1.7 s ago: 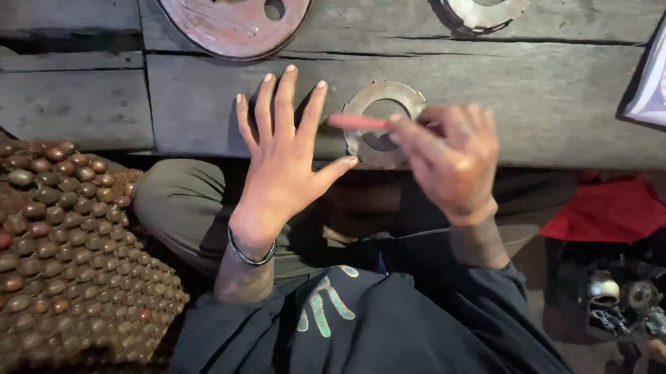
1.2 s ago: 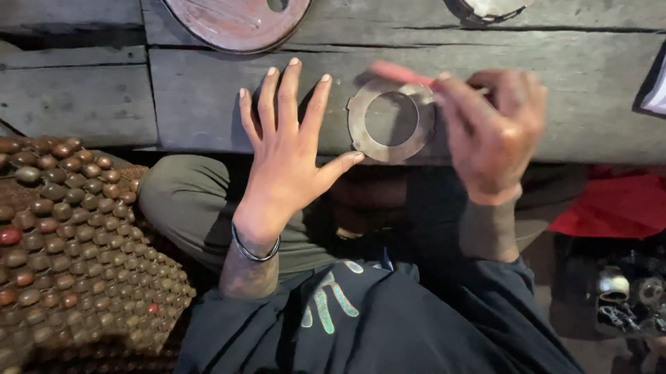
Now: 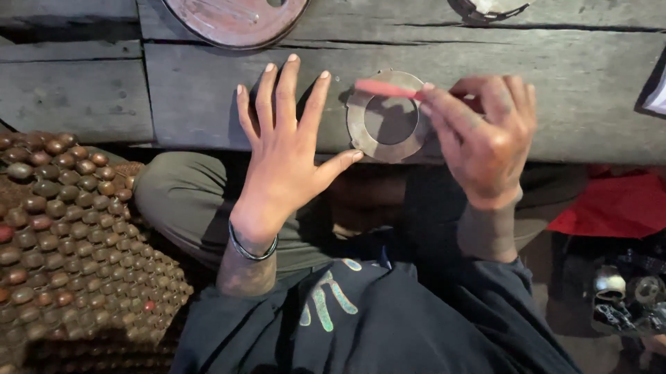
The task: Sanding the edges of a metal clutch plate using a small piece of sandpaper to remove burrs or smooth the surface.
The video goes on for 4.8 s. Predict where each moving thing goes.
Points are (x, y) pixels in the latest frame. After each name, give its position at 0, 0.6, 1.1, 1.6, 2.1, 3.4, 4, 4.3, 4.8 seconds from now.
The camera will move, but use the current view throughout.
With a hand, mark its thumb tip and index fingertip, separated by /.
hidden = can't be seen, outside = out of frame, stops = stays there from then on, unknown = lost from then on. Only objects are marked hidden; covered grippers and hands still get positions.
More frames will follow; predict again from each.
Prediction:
red toothbrush: (411, 95) (401, 111) (418, 88) (393, 117) (433, 77) (409, 117) (449, 135) (443, 132) (431, 150)
left hand: (359, 156)/(326, 74) (358, 157)/(325, 75) (358, 156)/(325, 75) (360, 157)/(324, 76) (361, 157)/(325, 78) (358, 160)/(324, 77) (356, 163)/(368, 106) stops
right hand: (419, 102)/(417, 93) (410, 111)/(408, 104) (426, 98)/(427, 89) (411, 114)/(412, 105) (435, 95)/(435, 79) (417, 123)/(416, 112) (455, 141)/(454, 127) (455, 138)/(453, 125) (449, 146)/(448, 134)

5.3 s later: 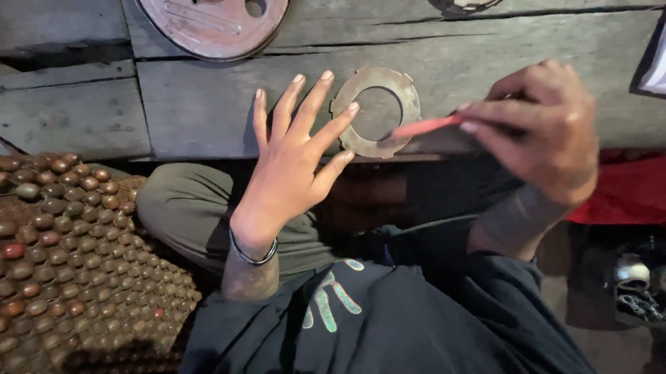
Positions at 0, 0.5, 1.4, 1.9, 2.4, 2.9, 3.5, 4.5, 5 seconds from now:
red toothbrush: (450, 122) (430, 138) (426, 136) (413, 147) (451, 112) (441, 99) (432, 90) (413, 69) (414, 69)
left hand: (350, 154)/(357, 105) (350, 155)/(357, 105) (350, 154)/(357, 103) (351, 155)/(358, 104) (352, 154)/(358, 104) (348, 153)/(357, 103) (345, 152)/(356, 101) (343, 152)/(349, 99) (343, 149)/(331, 94)
right hand: (460, 129)/(459, 114) (452, 134)/(450, 120) (441, 138)/(439, 125) (429, 145)/(424, 133) (460, 118)/(463, 105) (456, 96)/(460, 81) (446, 90)/(452, 72) (414, 75)/(419, 65) (414, 78)/(419, 65)

